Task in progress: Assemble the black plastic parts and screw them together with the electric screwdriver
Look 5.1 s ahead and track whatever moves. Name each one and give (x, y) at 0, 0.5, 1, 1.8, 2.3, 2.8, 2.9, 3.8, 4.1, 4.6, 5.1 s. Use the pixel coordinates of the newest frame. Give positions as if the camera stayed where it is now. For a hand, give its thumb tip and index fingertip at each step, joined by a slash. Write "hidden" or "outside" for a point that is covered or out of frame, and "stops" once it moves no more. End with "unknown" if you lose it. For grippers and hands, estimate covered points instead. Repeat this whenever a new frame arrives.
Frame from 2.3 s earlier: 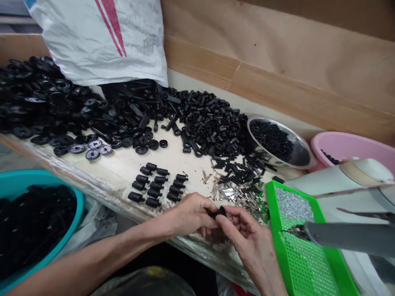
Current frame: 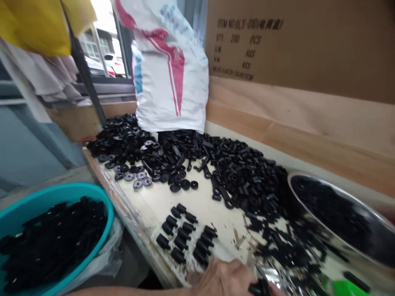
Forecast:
black plastic disc and socket assembly: (259, 288) hidden hidden (270, 285) (263, 280) (260, 284) (259, 287) outside outside outside outside
black plastic handle arm: (202, 165) (214, 184) (232, 212) (243, 274) (245, 278) (244, 290) (243, 295) outside outside outside outside
left hand: outside/(252, 293) (220, 164)/(219, 163) (243, 220)/(243, 208) (254, 292)/(255, 253) (248, 291)/(253, 250) outside/(256, 257) outside/(257, 259) outside outside outside outside

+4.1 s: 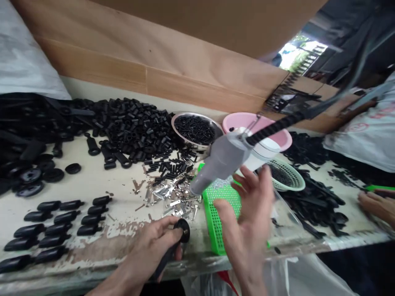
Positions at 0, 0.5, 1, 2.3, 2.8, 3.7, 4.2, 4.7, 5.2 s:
grey electric screwdriver: (221, 163) (257, 173) (244, 176) (275, 183) (261, 197) (251, 200) (258, 202) (251, 201) (246, 201)
black plastic disc and socket assembly: (182, 230) (198, 236) stops
black plastic handle arm: (164, 259) (182, 256) stops
left hand: (186, 226)/(185, 225) (202, 232)/(199, 236) (204, 230)/(201, 237) (200, 233)/(201, 238) (200, 232)/(202, 236) (199, 232)/(201, 237) stops
right hand: (213, 199)/(248, 170) (227, 180)/(228, 171) (218, 179)/(218, 175) (234, 185)/(235, 176) (221, 198)/(222, 187) (218, 202)/(219, 190) (223, 202)/(224, 188) (219, 200)/(220, 187) (217, 201)/(218, 189)

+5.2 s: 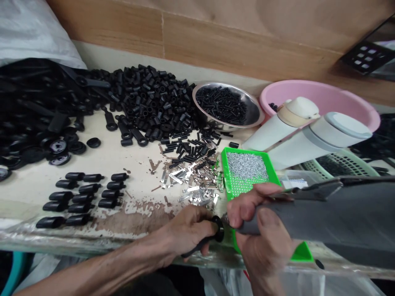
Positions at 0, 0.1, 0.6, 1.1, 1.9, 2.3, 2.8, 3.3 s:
grey electric screwdriver: (324, 218) (325, 217) (352, 161) (304, 162) stops
right hand: (260, 204)/(261, 187) (254, 205)/(256, 191) (279, 164)/(279, 155) (260, 162)/(257, 158) (258, 163)/(257, 162) (259, 162)/(254, 168) (258, 164)/(253, 170) (257, 164)/(255, 165)

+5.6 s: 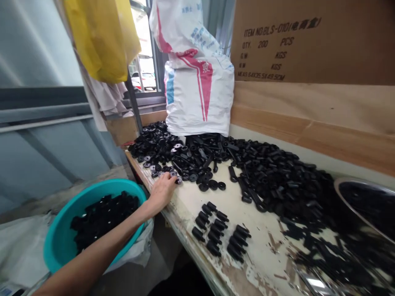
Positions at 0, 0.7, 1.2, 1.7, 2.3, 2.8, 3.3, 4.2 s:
black plastic disc: hidden hidden hidden (174, 168) (260, 277) outside (272, 294) outside
bunch of black plastic discs: (172, 176) (181, 185) stops
left hand: (175, 185)/(177, 184) (188, 174)/(184, 166) (164, 165)/(161, 161) (180, 172)/(179, 166) outside/(267, 259) outside/(280, 264) outside/(285, 267) outside/(284, 287)

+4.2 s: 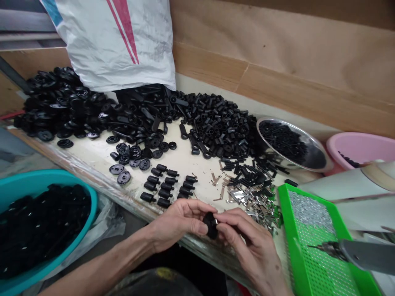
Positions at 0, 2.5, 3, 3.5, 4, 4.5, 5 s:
black plastic disc: (210, 225) (222, 230) (228, 229) (233, 227) (226, 224) (240, 219) (229, 214)
small metal strip: (217, 222) hidden hidden (225, 224) (227, 222) (230, 219) (221, 218)
left hand: (211, 232)/(216, 212) (227, 231)/(221, 223) (186, 188)/(190, 189) (177, 207)/(191, 206) (220, 226)/(218, 213) (216, 224)/(214, 209) (220, 231)/(221, 218)

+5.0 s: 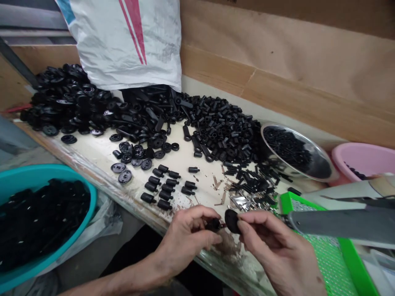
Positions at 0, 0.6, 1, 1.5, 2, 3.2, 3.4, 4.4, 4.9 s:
black plastic disc: (232, 220) (218, 221) (215, 218) (214, 223) (229, 230) (239, 244) (240, 242) (239, 245) (241, 249)
small metal strip: (223, 224) hidden hidden hidden (234, 225) (245, 241) (246, 240) (249, 244) hidden
black plastic cylindrical socket: (213, 224) (209, 228) (207, 227) (204, 237) (212, 242) (222, 249) (225, 248) (229, 246) (229, 251)
left hand: (222, 237)/(223, 224) (220, 242)/(215, 226) (212, 231)/(212, 223) (206, 233)/(217, 237) (219, 239)/(224, 240) (231, 248)/(233, 248) (231, 247)/(233, 246) (238, 243)/(235, 246) (233, 245)/(232, 240)
right hand: (239, 224)/(240, 223) (226, 221)/(225, 224) (222, 216)/(222, 223) (218, 219)/(219, 221) (236, 229)/(232, 224) (249, 245)/(244, 243) (250, 246)/(244, 238) (242, 256)/(240, 237) (245, 256)/(240, 237)

